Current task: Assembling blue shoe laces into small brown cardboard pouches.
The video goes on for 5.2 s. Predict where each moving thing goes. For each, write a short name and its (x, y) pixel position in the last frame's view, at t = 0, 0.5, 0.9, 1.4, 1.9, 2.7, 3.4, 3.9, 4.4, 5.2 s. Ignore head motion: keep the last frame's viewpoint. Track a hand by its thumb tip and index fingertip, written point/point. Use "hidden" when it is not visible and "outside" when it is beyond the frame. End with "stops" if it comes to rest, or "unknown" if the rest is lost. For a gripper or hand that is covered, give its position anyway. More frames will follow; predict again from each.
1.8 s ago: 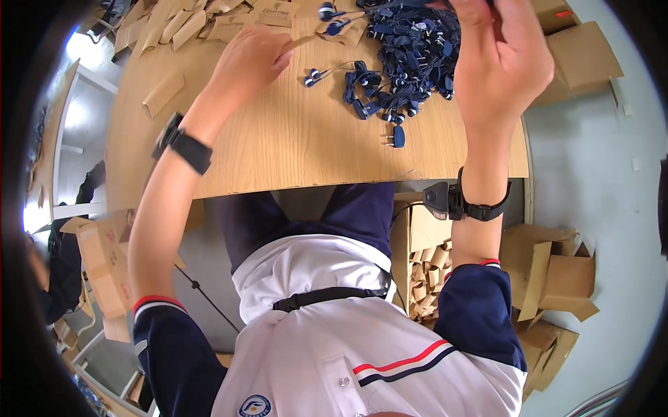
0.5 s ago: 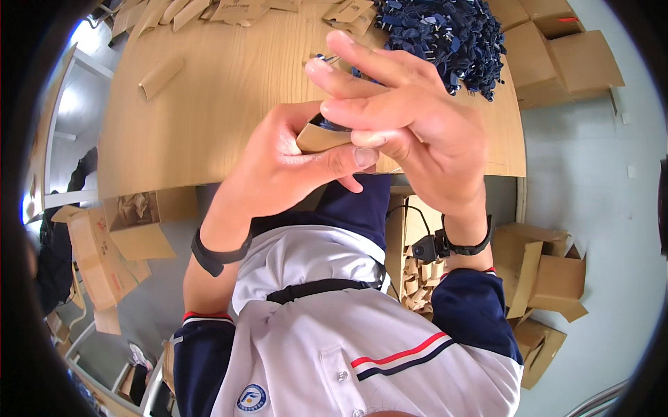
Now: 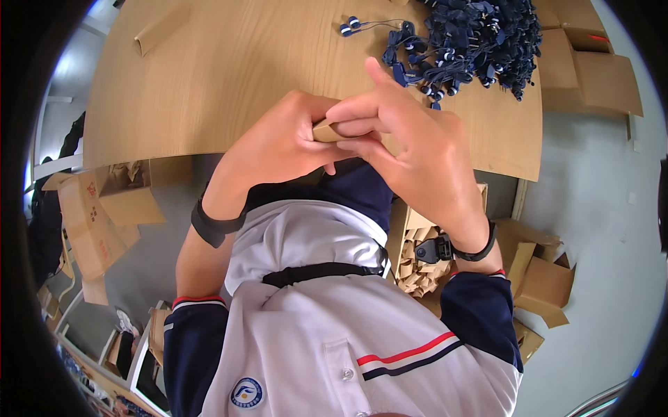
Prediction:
small brown cardboard pouch: (328, 130) (406, 64) (425, 73) (420, 103) (414, 98) (467, 92) (417, 66) (404, 48) (415, 164) (432, 202)
left hand: (350, 151)/(356, 139) (348, 16)/(388, 31) (384, 58)/(392, 31) (350, 99)/(362, 88) (362, 64)/(359, 72) (368, 112)/(437, 99) (410, 46)/(419, 51) (356, 16)/outside (390, 129)/(401, 134) (397, 219)/(485, 167)
right hand: (353, 133)/(344, 111) (383, 90)/(407, 62) (448, 87)/(449, 59) (419, 91)/(362, 81) (352, 102)/(380, 52) (427, 106)/(425, 45) (422, 83)/(427, 68) (380, 96)/(432, 59) (364, 172)/(380, 134) (459, 237)/(392, 161)

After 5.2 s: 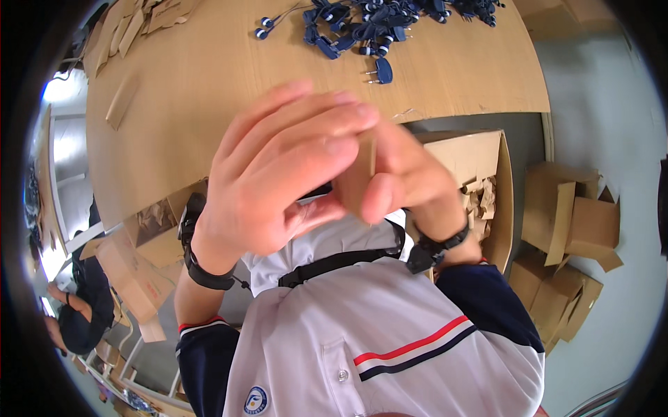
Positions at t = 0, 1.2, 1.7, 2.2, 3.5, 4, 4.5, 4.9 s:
small brown cardboard pouch: hidden hidden hidden hidden (282, 49) (251, 99) (251, 117) (266, 120)
coiled blue earphone cord: hidden (363, 57) outside outside hidden (197, 72) (228, 104) hidden
left hand: (357, 197)/(368, 107) (256, 124)/(243, 78) outside unknown
right hand: (387, 207)/(305, 142) (374, 63)/(349, 51) unknown

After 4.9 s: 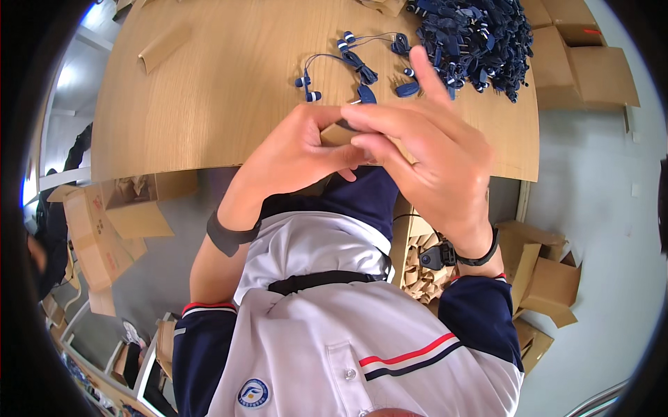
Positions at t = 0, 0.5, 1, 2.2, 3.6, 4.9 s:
small brown cardboard pouch: (339, 133) (324, 84) (396, 84) (420, 117) (380, 143) (409, 170)
left hand: (372, 147)/(374, 130) (359, 68)/(385, 76) (357, 86)/(361, 43) (387, 105)/(379, 129) (362, 150)/(422, 69) (396, 143)/(403, 149)
right hand: (373, 133)/(358, 112) (390, 125)/(404, 84) (410, 105)/(416, 82) (371, 141)/(351, 135) (401, 127)/(396, 103) (371, 170)/(379, 139)

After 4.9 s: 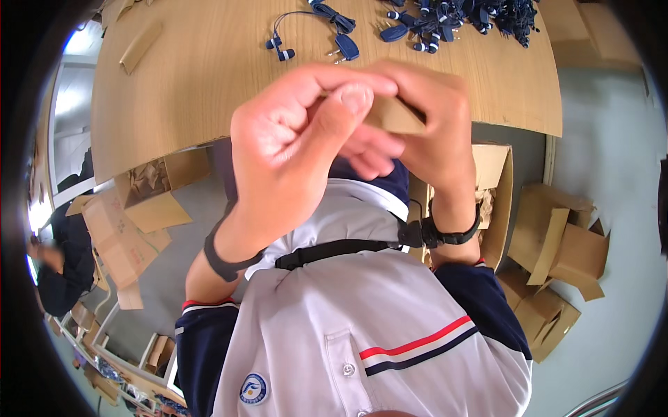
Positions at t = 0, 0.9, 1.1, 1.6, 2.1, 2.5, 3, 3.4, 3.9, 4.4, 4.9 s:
small brown cardboard pouch: (395, 115) (388, 67) (379, 62) (507, 141) hidden hidden hidden hidden hidden hidden hidden
small brown cardboard pouch: (141, 46) (141, 46) (141, 46) (141, 46) (203, 31) (244, 28) (304, 57) (314, 97) (316, 128) (317, 132) (287, 56)
left hand: (361, 77)/(383, 90) (379, 61)/(377, 42) (373, 60)/(370, 37) (270, 75)/(297, 49) unknown
right hand: (355, 121)/(358, 85) (443, 72)/(405, 27) (393, 76)/(395, 41) (532, 156)/(526, 153) (490, 205)/(489, 214) (357, 113)/(358, 64) (305, 67)/(283, 28) (299, 71)/(291, 52) (301, 95)/(295, 76) (283, 120)/(277, 88) (330, 91)/(312, 22)

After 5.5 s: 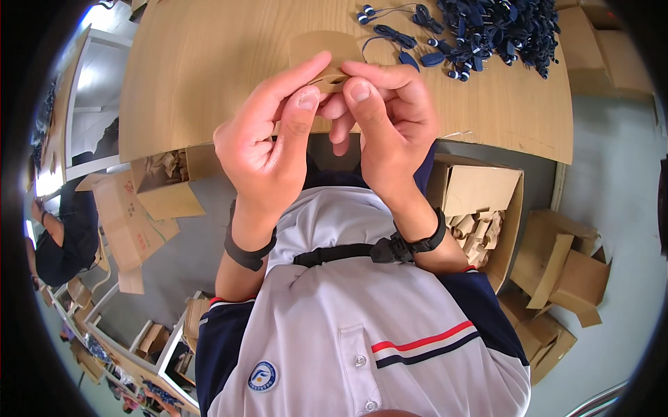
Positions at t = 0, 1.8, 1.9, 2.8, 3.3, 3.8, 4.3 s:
small brown cardboard pouch: (326, 60) (218, 48) (218, 48) (218, 48) (220, 58) (405, 97) (376, 98)
coiled blue earphone cord: (396, 36) (411, 54) (425, 40) (410, 18) outside outside (548, 41)
right hand: (352, 85)/(349, 70) (422, 60)/(437, 38) (448, 40)/(474, 20) (418, 21)/(418, 5) unknown

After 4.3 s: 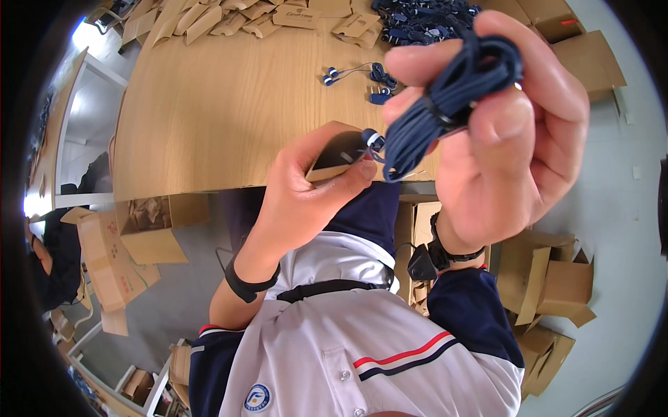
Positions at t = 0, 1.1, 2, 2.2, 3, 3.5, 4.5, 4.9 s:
small brown cardboard pouch: (336, 158) (309, 159) (364, 85) (389, 86) (393, 157) (392, 192) (367, 171) (361, 118)
left hand: (369, 167)/(366, 153) (347, 172)/(349, 162) (331, 102)/(322, 59) (332, 141)/(327, 90) (354, 157)/(336, 137) (390, 177)/(382, 132) (354, 175)/(378, 131) (370, 121)/(376, 113)
right hand: (524, 103)/(480, 28) (341, 163)/(320, 142) (349, 128)/(362, 109) (352, 147)/(360, 126) (337, 191)/(320, 166) (335, 199)/(333, 162) (386, 148)/(381, 131) (385, 134)/(380, 127)

